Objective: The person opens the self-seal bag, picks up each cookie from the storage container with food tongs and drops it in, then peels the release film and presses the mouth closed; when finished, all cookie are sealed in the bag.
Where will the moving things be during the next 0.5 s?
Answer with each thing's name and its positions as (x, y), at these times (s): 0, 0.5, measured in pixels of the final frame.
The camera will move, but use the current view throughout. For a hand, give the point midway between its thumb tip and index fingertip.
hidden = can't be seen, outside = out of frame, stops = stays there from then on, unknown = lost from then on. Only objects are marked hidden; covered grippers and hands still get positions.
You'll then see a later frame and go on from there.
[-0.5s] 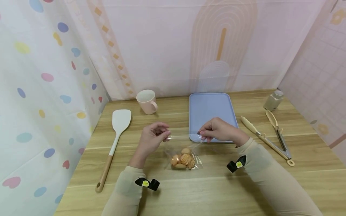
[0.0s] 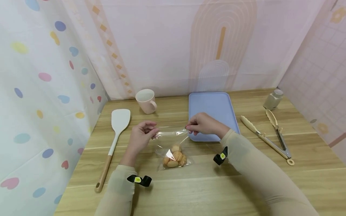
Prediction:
right hand: (179, 129) (171, 125)

